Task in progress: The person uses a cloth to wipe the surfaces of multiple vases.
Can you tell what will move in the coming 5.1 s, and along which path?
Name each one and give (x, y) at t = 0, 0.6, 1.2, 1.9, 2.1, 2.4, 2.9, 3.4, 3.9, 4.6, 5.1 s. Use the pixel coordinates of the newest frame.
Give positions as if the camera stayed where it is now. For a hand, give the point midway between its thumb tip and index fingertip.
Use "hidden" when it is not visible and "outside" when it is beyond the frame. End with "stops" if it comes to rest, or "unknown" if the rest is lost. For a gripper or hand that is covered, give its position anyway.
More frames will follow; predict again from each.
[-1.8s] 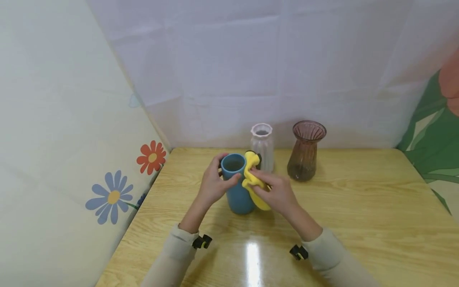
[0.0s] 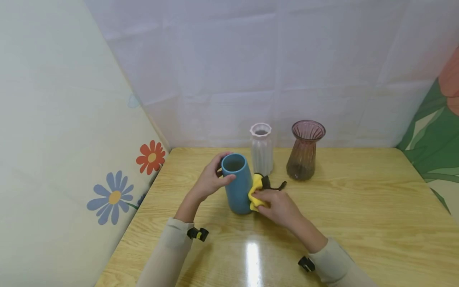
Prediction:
yellow cloth: (257, 192) (259, 197) (260, 177) (255, 184) (254, 186) (254, 191) (256, 197) (256, 197) (258, 201) (257, 179) (253, 183)
right hand: (247, 200) (250, 204) (248, 169) (242, 181) (242, 184) (242, 189) (244, 199) (243, 207) (248, 206) (244, 171) (242, 177)

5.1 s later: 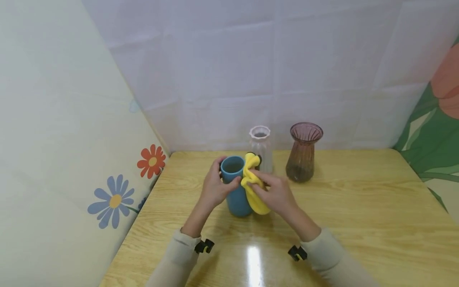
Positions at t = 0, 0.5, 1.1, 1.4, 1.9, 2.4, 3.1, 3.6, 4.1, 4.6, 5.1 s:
yellow cloth: (253, 183) (253, 188) (255, 198) (255, 201) (257, 203) (262, 184) (253, 182) (252, 186) (253, 190) (254, 196) (255, 199)
right hand: (242, 178) (241, 185) (242, 197) (243, 203) (244, 212) (250, 172) (241, 174) (241, 182) (241, 188) (241, 194) (242, 199)

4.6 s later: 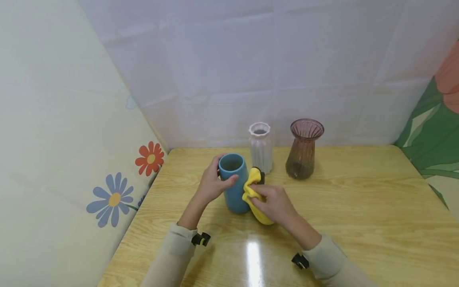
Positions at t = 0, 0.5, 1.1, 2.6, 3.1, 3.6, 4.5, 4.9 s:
blue ceramic vase: (235, 186) (234, 186) (234, 184) (233, 184) (233, 180) (231, 176) (226, 171) (224, 168)
yellow cloth: (254, 195) (255, 198) (256, 199) (265, 204) (267, 202) (269, 197) (273, 190) (275, 188)
left hand: (225, 166) (226, 166) (226, 166) (226, 163) (225, 160) (223, 156) (220, 150) (219, 147)
right hand: (241, 193) (241, 198) (243, 209) (250, 200) (255, 194) (260, 188) (268, 180) (271, 178)

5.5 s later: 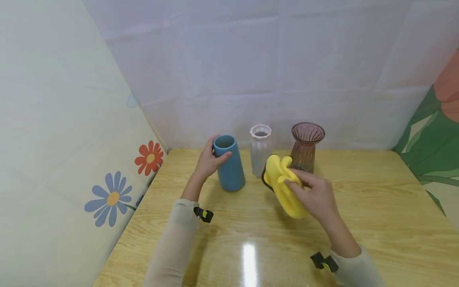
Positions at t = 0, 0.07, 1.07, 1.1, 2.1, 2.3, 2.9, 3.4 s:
blue ceramic vase: (229, 165) (230, 164) (229, 157) (229, 156) (231, 156) (226, 151) stops
yellow cloth: (283, 186) (284, 185) (298, 178) (298, 178) (301, 173) (300, 172) (293, 166) (285, 163)
left hand: (218, 144) (218, 143) (214, 136) (214, 136) (222, 129) (228, 130) (242, 133) (246, 134)
right hand: (279, 177) (281, 176) (298, 171) (299, 171) (301, 166) (299, 166) (291, 160) (282, 157)

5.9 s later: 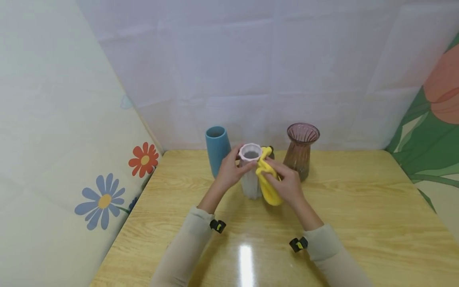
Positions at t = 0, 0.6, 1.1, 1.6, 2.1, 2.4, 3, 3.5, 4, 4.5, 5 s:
white ribbed vase: (250, 174) (249, 184) stops
yellow cloth: (268, 177) (267, 186) (267, 190) (268, 192) (268, 194) (270, 198) (271, 202) (269, 202) (270, 204) (277, 185) (270, 185)
left hand: (244, 153) (244, 163) (245, 167) (244, 167) stops
right hand: (256, 167) (255, 177) (256, 181) (257, 182) (257, 185) (259, 191) (258, 202) (258, 211) (260, 208) (269, 174) (258, 173)

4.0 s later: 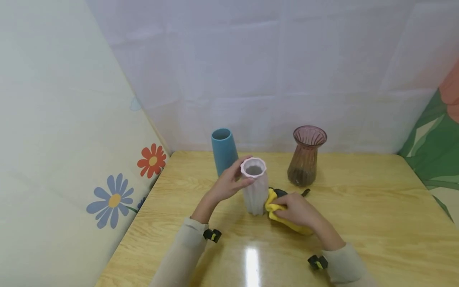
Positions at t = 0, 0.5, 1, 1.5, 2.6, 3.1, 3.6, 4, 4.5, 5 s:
yellow cloth: (275, 207) (281, 188) (274, 188) (273, 189) (272, 196) (272, 201) (272, 204) (271, 206) (282, 192) (272, 185)
right hand: (265, 210) (274, 177) (263, 176) (261, 179) (260, 194) (260, 201) (260, 208) (260, 213) (271, 179) (261, 174)

